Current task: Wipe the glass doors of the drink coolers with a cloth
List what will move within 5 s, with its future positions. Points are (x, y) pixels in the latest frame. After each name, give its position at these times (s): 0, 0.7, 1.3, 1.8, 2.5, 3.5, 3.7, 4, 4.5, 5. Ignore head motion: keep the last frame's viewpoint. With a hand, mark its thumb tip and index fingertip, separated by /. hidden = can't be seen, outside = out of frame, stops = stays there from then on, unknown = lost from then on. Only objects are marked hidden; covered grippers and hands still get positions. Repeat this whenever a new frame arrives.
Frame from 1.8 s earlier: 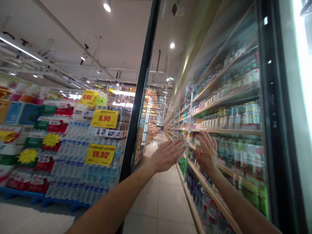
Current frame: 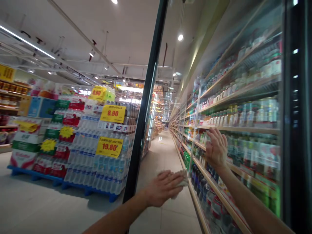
small off-white cloth: (178, 179) (186, 170) (185, 131) (195, 146) (198, 145) (196, 136) (187, 137) (189, 155) (168, 138) (190, 169)
left hand: (171, 183)/(181, 179) (181, 177)/(192, 173) (187, 147)/(193, 139) (198, 156)/(206, 150) (197, 152)/(206, 147) (197, 152)/(204, 145) (190, 152)/(197, 144) (187, 164)/(196, 156) (170, 157)/(177, 148) (182, 172)/(193, 170)
right hand: (207, 142)/(205, 132) (207, 146)/(206, 136) (213, 155)/(215, 144) (223, 148)/(227, 137) (232, 150)/(233, 139) (228, 151)/(231, 140) (220, 154)/(222, 142) stops

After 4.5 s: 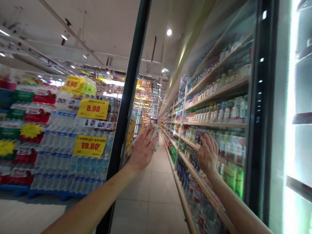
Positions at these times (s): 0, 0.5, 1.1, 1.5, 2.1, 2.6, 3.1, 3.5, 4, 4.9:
small off-white cloth: (153, 135) (173, 165) (161, 144) (157, 141) (151, 155) (160, 149) (179, 177) (181, 165) (185, 137) (194, 131)
left hand: (154, 154)/(161, 145) (165, 168)/(176, 165) (158, 161)/(166, 156) (154, 156)/(162, 148) (145, 171)/(156, 165) (157, 161)/(166, 155) (174, 188)/(183, 184) (178, 175)/(188, 171) (184, 152)/(192, 144) (160, 142)/(159, 127)
right hand: (201, 149)/(201, 138) (201, 148)/(200, 137) (201, 148)/(200, 137) (201, 148)/(200, 137) (201, 148)/(200, 138) (201, 148)/(201, 138) (202, 149)/(200, 138) (203, 150)/(202, 138) (206, 151)/(208, 138) (192, 140)/(189, 132)

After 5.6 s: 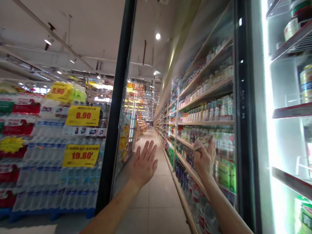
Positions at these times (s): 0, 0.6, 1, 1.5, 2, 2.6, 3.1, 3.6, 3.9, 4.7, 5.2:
small off-white cloth: (202, 142) (174, 154) (169, 161) (189, 161) (208, 158) (188, 166) (189, 166) (195, 172) (204, 170) (214, 161) (188, 162)
left hand: (157, 160)/(156, 146) (159, 167)/(157, 153) (159, 171)/(157, 157) (158, 173)/(156, 159) (158, 175)/(157, 160) (158, 176)/(157, 161) (158, 179)/(157, 164) (157, 187)/(157, 172) stops
right hand: (196, 152)/(193, 144) (178, 159)/(178, 149) (173, 164)/(170, 154) (187, 166)/(187, 157) (200, 163)/(205, 153) (193, 169)/(193, 157) (184, 173)/(187, 161) (189, 182)/(193, 170) (197, 177)/(201, 166) (208, 168)/(213, 157) (190, 168)/(188, 157)

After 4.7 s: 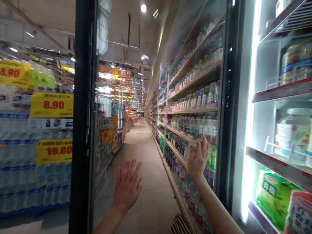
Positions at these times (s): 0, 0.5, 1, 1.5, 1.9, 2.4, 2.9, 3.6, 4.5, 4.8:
small off-white cloth: (197, 145) (174, 148) (198, 134) (202, 130) (190, 122) (190, 111) (189, 101) (177, 94) (146, 109) (146, 112)
left hand: (143, 177)/(141, 162) (142, 177)/(141, 163) (138, 166)/(140, 155) (141, 137)/(140, 122) (140, 136)/(140, 122) (140, 137)/(139, 123) (141, 137)/(139, 124) (134, 135)/(131, 120) (125, 126)/(120, 109) (125, 126)/(120, 110)
right hand: (192, 152)/(197, 142) (175, 154)/(173, 143) (193, 139)/(197, 129) (200, 132)/(202, 123) (190, 129)/(189, 119) (189, 117)/(187, 108) (182, 107)/(185, 97) (171, 102)/(172, 91) (152, 114)/(147, 104) (151, 117)/(146, 107)

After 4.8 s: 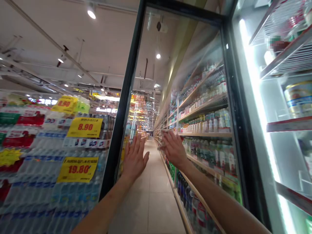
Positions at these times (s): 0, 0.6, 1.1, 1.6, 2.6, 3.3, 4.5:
small off-white cloth: (164, 138) (181, 139) (174, 151) (187, 145) (194, 147) (197, 151) (172, 165)
left hand: (147, 151)/(145, 137) (147, 152)/(145, 138) (151, 167)/(155, 153) (152, 169)/(154, 155) stops
right hand: (168, 143)/(165, 135) (178, 149)/(178, 138) (177, 156)/(174, 145) (183, 157)/(183, 146) (189, 161)/(189, 150) (191, 163)/(193, 152) (177, 170)/(173, 159)

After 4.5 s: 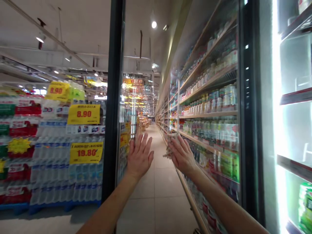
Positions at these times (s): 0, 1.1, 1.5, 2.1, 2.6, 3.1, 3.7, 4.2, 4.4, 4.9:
small off-white cloth: (172, 144) (181, 150) (188, 142) (173, 153) (194, 136) (178, 149) (187, 145) (187, 148) (215, 141) (207, 141)
left hand: (152, 150)/(152, 137) (152, 154)/(152, 141) (152, 156)/(152, 142) (153, 158)/(152, 144) (153, 159)/(151, 145) (153, 159)/(151, 145) (152, 159)/(152, 146) (152, 159)/(152, 145) (153, 159)/(152, 145) (155, 161)/(152, 147)
right hand: (177, 148)/(173, 138) (181, 155)/(178, 145) (183, 152)/(183, 142) (177, 155)/(173, 146) (188, 148)/(189, 138) (182, 154)/(177, 144) (186, 153)/(185, 142) (188, 155)/(185, 145) (210, 147)/(212, 137) (208, 147)/(207, 137)

